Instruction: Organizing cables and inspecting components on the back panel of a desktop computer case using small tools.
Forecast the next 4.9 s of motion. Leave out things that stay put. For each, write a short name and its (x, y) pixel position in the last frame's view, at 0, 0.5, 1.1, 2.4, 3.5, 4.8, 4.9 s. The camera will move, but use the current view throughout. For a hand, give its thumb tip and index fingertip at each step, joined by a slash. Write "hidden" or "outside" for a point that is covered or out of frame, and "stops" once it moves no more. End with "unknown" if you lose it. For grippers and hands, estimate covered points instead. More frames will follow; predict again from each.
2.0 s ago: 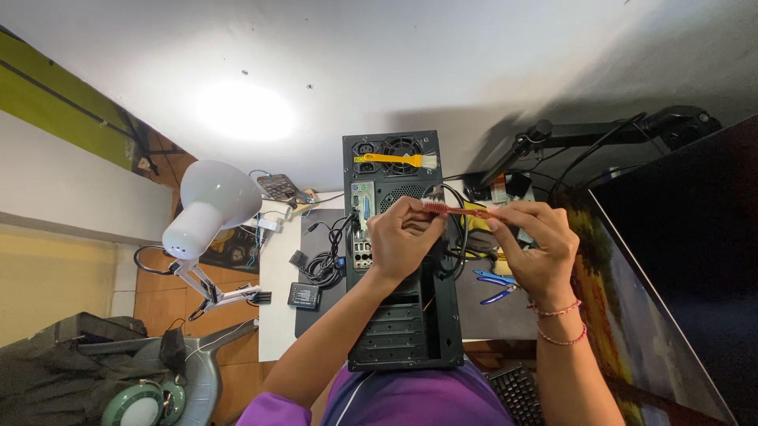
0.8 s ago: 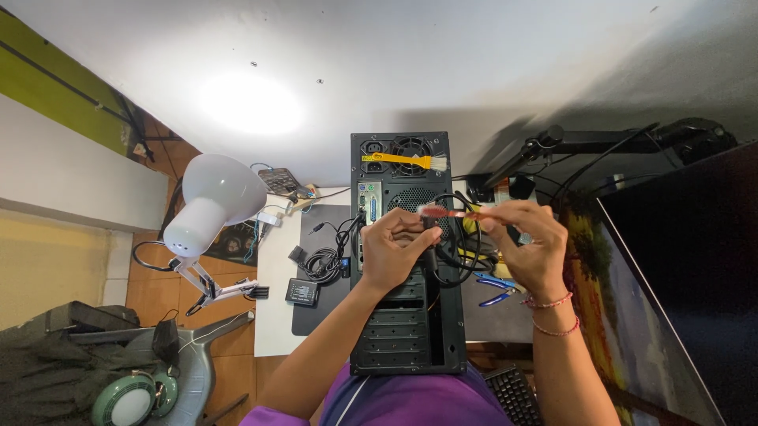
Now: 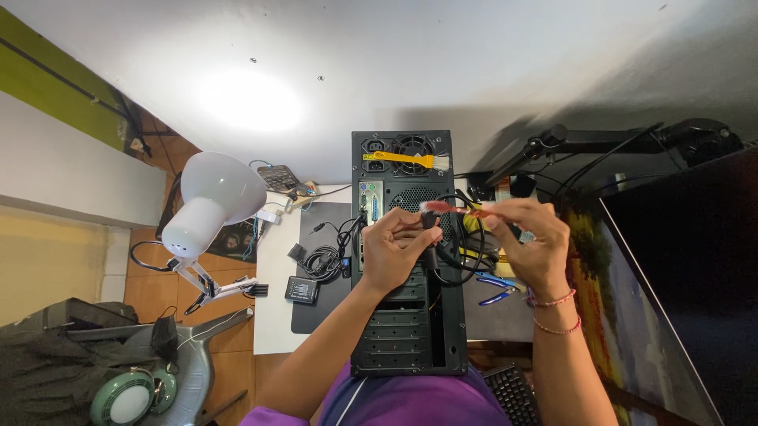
red toothbrush: (474, 213) (464, 222) (478, 217) (477, 230) (477, 231) (486, 231) (480, 235)
coiled black HDMI cable: (455, 240) (453, 241) (456, 228) (454, 225) (454, 219) stops
left hand: (434, 229)/(426, 223) (432, 228)/(422, 216) (445, 253)/(427, 189) (443, 246)/(440, 203) stops
right hand: (488, 217)/(490, 210) (475, 228)/(480, 217) (488, 223)/(493, 213) (491, 234)/(494, 222) (484, 234)/(485, 225) stops

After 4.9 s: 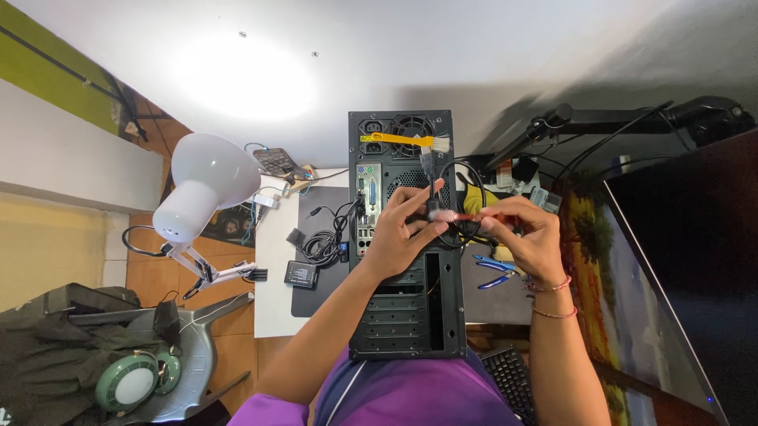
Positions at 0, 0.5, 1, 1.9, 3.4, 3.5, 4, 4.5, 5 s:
red toothbrush: (481, 218) (483, 206) (476, 199) (485, 211) (491, 202) (483, 208) (469, 218) (461, 219) (462, 219)
coiled black HDMI cable: (456, 200) (451, 218) (457, 226) (452, 209) stops
left hand: (444, 228)/(440, 180) (429, 210)/(426, 180) (417, 201)/(428, 187) (431, 211)/(431, 189) (424, 207)/(422, 186) (433, 213)/(430, 192) (439, 225)/(432, 192) stops
right hand: (484, 222)/(484, 212) (487, 211)/(489, 201) (484, 204)/(488, 196) (490, 211)/(487, 204) (509, 207)/(507, 201) (500, 217)/(496, 203) (490, 224)/(490, 208) (482, 225)/(480, 211) (482, 226)/(481, 211)

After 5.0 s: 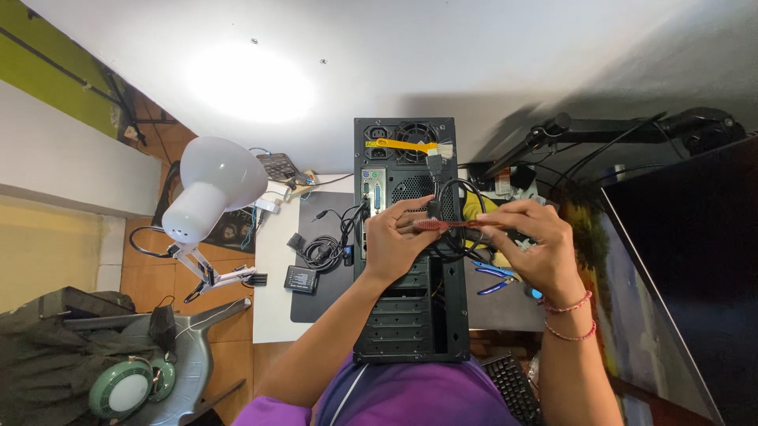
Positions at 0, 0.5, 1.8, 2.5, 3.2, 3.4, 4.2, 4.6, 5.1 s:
red toothbrush: (465, 224) (466, 224) (486, 219) (478, 220) (487, 220) (487, 217) (491, 219) (487, 231) (493, 217)
coiled black HDMI cable: (456, 215) (456, 214) (462, 208) (463, 210) (464, 211) (463, 208) (461, 205) stops
right hand: (485, 231)/(484, 216) (486, 233)/(484, 219) (494, 226)/(494, 216) (484, 226)/(486, 215) (499, 223)/(502, 211) (499, 220)/(502, 208) (507, 226)/(510, 210) (487, 226)/(491, 222) (500, 217)/(507, 214)

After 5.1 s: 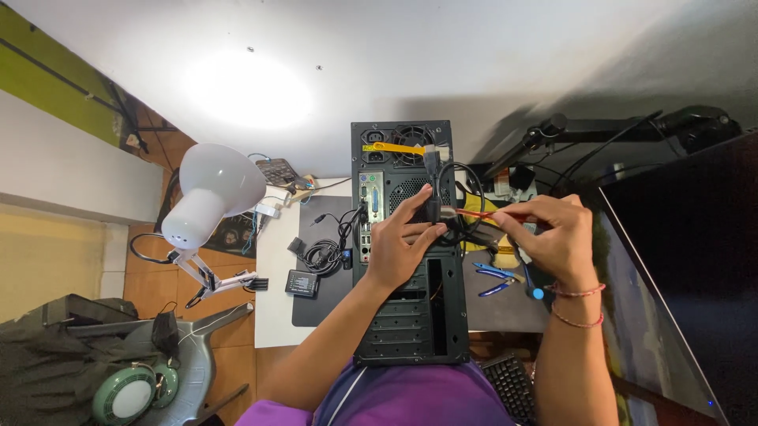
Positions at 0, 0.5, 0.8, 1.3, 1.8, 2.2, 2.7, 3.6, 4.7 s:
red toothbrush: (488, 215) (479, 220) (471, 223) (498, 210) (481, 216) (494, 184) (425, 135) (415, 139) (415, 139)
yellow paintbrush: (405, 149) (405, 149) (405, 149) (405, 149) (405, 149) (405, 149) (405, 149) (409, 144) (477, 200)
coiled black HDMI cable: (455, 199) (458, 199) (460, 206) (458, 212) (459, 215) (453, 215) (447, 219) (443, 228) (442, 248)
left hand: (442, 228)/(429, 189) (447, 231)/(435, 191) (447, 231)/(442, 199) (438, 225)/(421, 185) (439, 228)/(420, 186) (433, 232)/(415, 183) (413, 204)/(423, 185) (419, 205)/(432, 197) (432, 215)/(442, 204)
right hand: (495, 215)/(502, 212) (489, 220)/(491, 214) (482, 224)/(487, 216) (507, 220)/(513, 209) (489, 224)/(497, 210) (502, 194)/(506, 181) (446, 136)/(439, 131) (413, 153)/(416, 145) (450, 211)/(450, 195)

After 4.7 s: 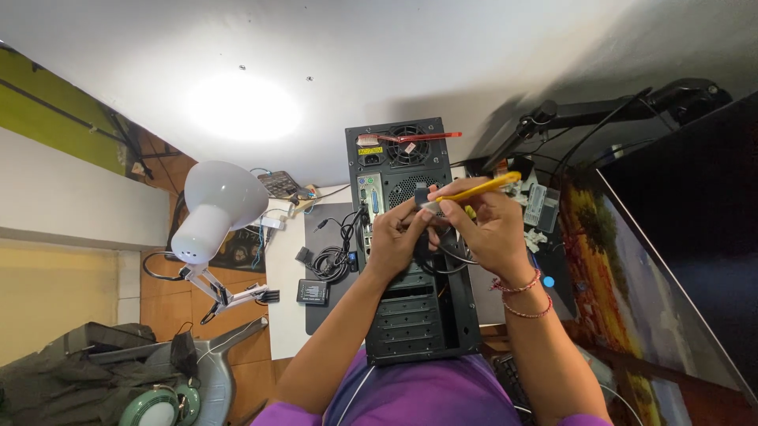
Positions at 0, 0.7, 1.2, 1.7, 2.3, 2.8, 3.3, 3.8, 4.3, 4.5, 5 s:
yellow paintbrush: (470, 192) (474, 214) (467, 217) (481, 223) (483, 211) (480, 214) (478, 219) (469, 221) (474, 220) (461, 217) (458, 211)
coiled black HDMI cable: (443, 243) (440, 257) (439, 255) (444, 255) (448, 251) (449, 258) (444, 258) (438, 258) stops
left hand: (430, 211)/(439, 200) (432, 225)/(440, 212) (429, 224)/(435, 209) (435, 224)/(439, 210) (434, 219)/(439, 208) (433, 222)/(434, 205) (431, 223)/(430, 206) (430, 221)/(431, 203) (430, 222)/(432, 205) (425, 221)/(429, 211) (425, 219)/(427, 213)
right hand: (446, 205)/(444, 190) (455, 214)/(448, 203) (451, 210)/(443, 200) (462, 219)/(458, 203) (466, 210)/(455, 201) (460, 214)/(447, 207) (460, 218)/(449, 208) (453, 219)/(446, 206) (459, 212)/(451, 201) (448, 213)/(442, 201) (446, 208)/(438, 196)

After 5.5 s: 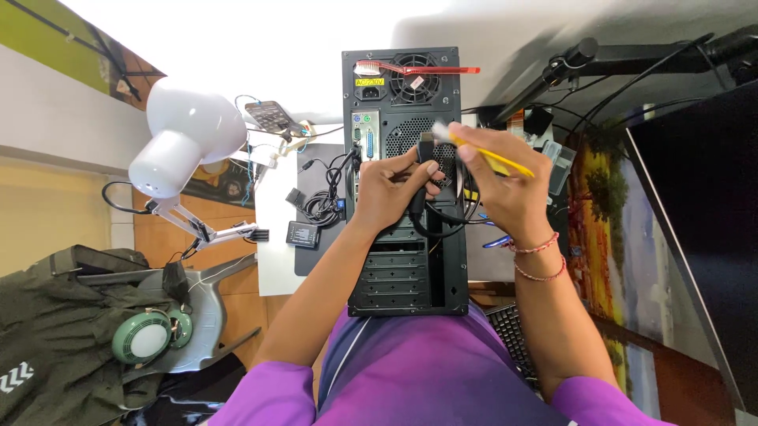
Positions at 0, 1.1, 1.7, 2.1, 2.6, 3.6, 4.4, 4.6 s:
yellow paintbrush: (483, 151) (470, 163) (476, 158) (473, 160) (488, 146) (487, 158) (460, 187) (462, 173)
left hand: (432, 166)/(436, 155) (436, 166)/(438, 158) (434, 167)/(435, 158) (438, 169)/(440, 158) (438, 167)/(440, 155) (415, 153)/(437, 142) (405, 149)/(425, 141) (410, 152)/(424, 140)
right hand: (464, 148)/(460, 128) (452, 163)/(442, 149) (459, 157)/(454, 140) (453, 160)/(442, 147) (469, 147)/(460, 134) (469, 156)/(461, 138) (442, 193)/(431, 184) (446, 172)/(441, 163)

